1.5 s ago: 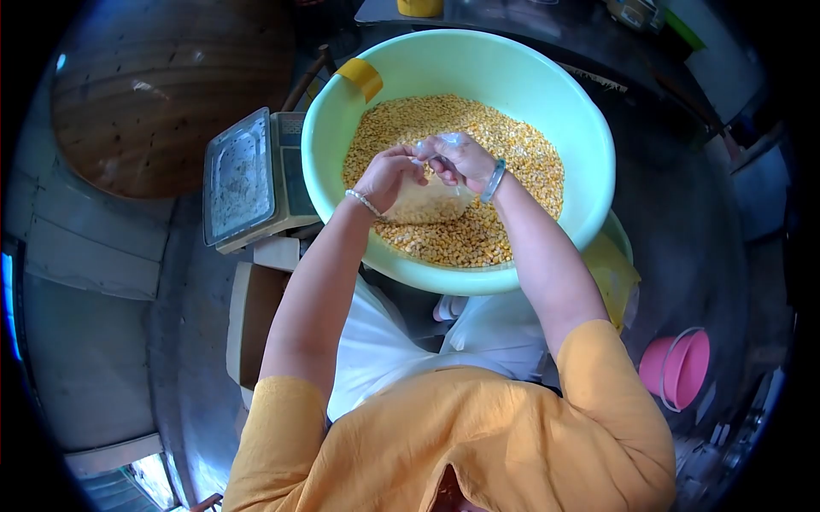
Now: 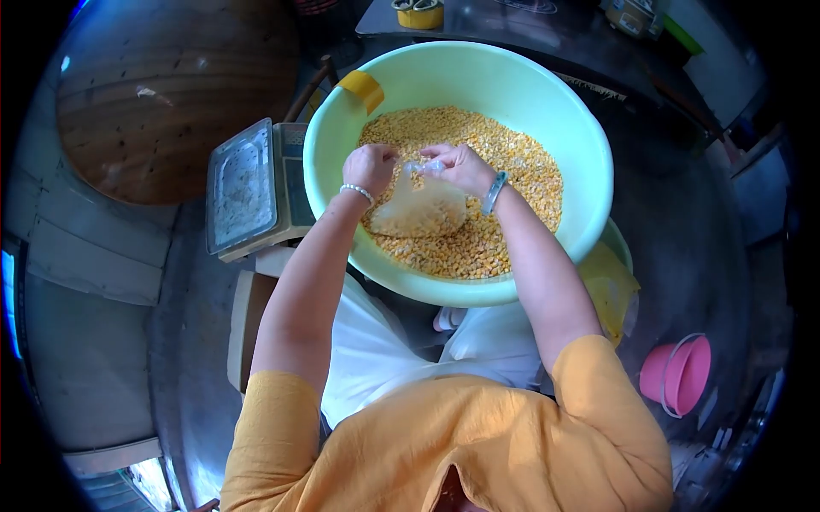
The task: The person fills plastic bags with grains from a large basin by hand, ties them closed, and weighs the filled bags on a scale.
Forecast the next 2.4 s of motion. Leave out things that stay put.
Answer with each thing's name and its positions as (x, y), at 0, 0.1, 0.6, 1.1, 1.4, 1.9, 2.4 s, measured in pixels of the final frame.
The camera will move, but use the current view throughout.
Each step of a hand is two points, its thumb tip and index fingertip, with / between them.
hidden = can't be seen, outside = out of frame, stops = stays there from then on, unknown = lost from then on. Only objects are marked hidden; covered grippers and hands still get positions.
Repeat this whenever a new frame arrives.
clear plastic bag of corn kernels: (419, 209) (418, 209) (418, 208) (432, 219) (427, 220) (421, 224) (397, 193)
left hand: (391, 160)/(393, 157) (386, 165)/(389, 164) (383, 156)/(387, 153) (432, 166)/(430, 148) (432, 196)/(429, 179) (438, 199)/(432, 193) (371, 149)/(376, 153)
right hand: (422, 176)/(420, 171) (424, 182)/(422, 180) (430, 168)/(434, 174) (421, 173)/(427, 189) (416, 173)/(424, 185) (424, 156)/(422, 164) (457, 130)/(446, 142)

